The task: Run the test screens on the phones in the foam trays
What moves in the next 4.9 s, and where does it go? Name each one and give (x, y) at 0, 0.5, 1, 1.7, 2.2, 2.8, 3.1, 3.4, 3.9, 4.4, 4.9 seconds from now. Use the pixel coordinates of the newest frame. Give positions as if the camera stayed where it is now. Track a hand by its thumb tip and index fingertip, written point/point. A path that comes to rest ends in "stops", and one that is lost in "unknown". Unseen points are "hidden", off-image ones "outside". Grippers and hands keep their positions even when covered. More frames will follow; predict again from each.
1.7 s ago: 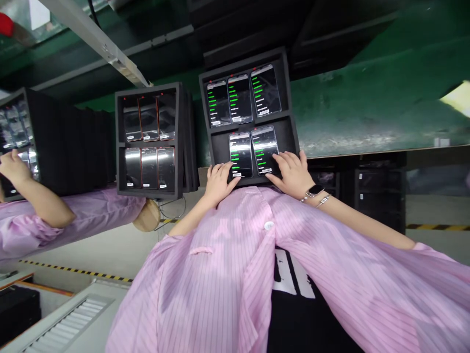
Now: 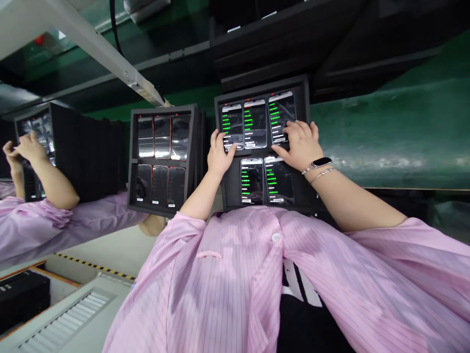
left hand: (238, 143)/(226, 132) (258, 144)/(250, 132) (249, 198)/(244, 179) (250, 197)/(246, 181) (250, 198)/(249, 185) (249, 197)/(247, 187) (249, 196)/(247, 187) (249, 196)/(247, 187) (249, 196)/(248, 188) (249, 196)/(248, 187) (262, 198)/(254, 173)
right hand: (274, 145)/(281, 129) (272, 143)/(280, 125) (285, 188)/(288, 169) (273, 201)/(277, 183) (271, 203)/(273, 187) (270, 203)/(273, 189) (270, 203)/(272, 189) (271, 203)/(272, 189) (271, 203)/(273, 189) (271, 203)/(273, 189) (270, 202)/(280, 177)

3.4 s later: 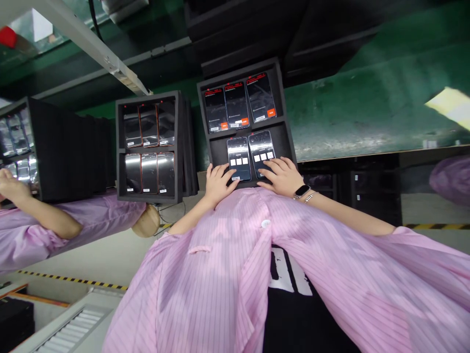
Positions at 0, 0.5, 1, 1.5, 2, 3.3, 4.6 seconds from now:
left hand: (238, 179)/(235, 172) (238, 179)/(236, 172) (237, 179)/(235, 171) (249, 179)/(240, 156) (242, 179)/(233, 159) (235, 187)/(235, 174) (244, 188)/(242, 174)
right hand: (258, 183)/(258, 170) (258, 182)/(259, 170) (258, 182)/(259, 170) (257, 182)/(264, 158) (258, 181)/(265, 157) (254, 178)/(258, 159) (261, 178)/(267, 157)

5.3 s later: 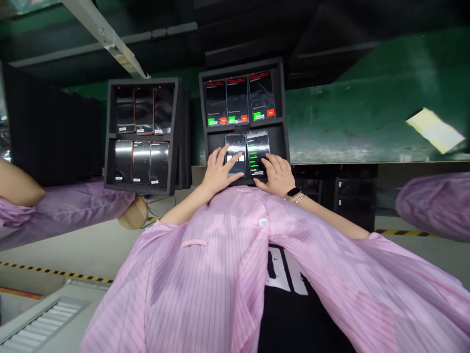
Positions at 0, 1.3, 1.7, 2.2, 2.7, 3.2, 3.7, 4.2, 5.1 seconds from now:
left hand: (243, 174)/(238, 154) (234, 168)/(228, 147) (233, 181)/(229, 165) (229, 186)/(229, 174) (220, 127)/(207, 113) (218, 128)/(210, 121) (228, 172)/(220, 154) (222, 150)/(220, 144) unknown
right hand: (254, 177)/(261, 159) (261, 178)/(265, 158) (258, 182)/(259, 164) (259, 185)/(257, 172) (250, 127)/(256, 109) (236, 131)/(238, 116) (263, 163)/(269, 147) (249, 159)/(257, 144) (241, 152)/(252, 132)

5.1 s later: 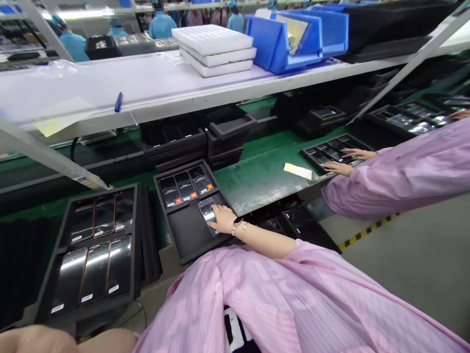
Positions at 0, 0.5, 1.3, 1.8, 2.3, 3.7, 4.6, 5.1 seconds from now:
blue-edged smartphone: (211, 216) (211, 216) (212, 222) (225, 204) (240, 182) (216, 222) stops
right hand: (208, 222)/(212, 204) (205, 225)/(209, 200) (219, 217)/(216, 212) unknown

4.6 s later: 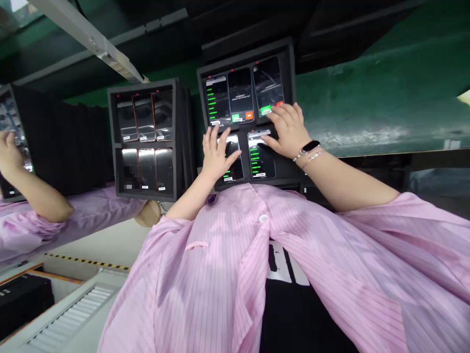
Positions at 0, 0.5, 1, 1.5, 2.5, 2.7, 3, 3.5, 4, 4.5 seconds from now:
left hand: (240, 153)/(230, 132) (231, 177)/(224, 164) (231, 173)/(221, 157) (231, 173)/(222, 159) (228, 173)/(223, 160) (229, 174)/(222, 158) (229, 175)/(221, 157) (230, 175)/(223, 160) (244, 112)/(241, 97) (231, 135)/(229, 119)
right hand: (260, 141)/(262, 118) (265, 172)/(263, 161) (262, 175)/(261, 162) (256, 177)/(259, 157) (255, 179)/(260, 157) (255, 179)/(260, 156) (255, 179)/(260, 155) (255, 179)/(260, 156) (242, 106)/(245, 86) (260, 128)/(254, 109)

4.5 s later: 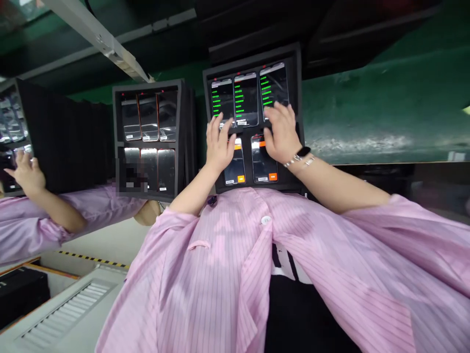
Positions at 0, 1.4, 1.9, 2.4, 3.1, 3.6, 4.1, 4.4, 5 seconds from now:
black foam tray: (253, 127) (253, 125) (256, 126) (255, 127) (255, 127) (255, 127) (256, 114) (254, 118) (261, 116)
left hand: (235, 136)/(233, 120) (220, 181)/(215, 166) (233, 192)/(220, 166) (238, 193)/(232, 174) (236, 183)/(229, 168) (219, 169)/(212, 161) (209, 165)/(214, 157) (219, 179)/(217, 169) (221, 189)/(207, 164)
right hand: (264, 131)/(259, 111) (295, 159)/(299, 150) unknown

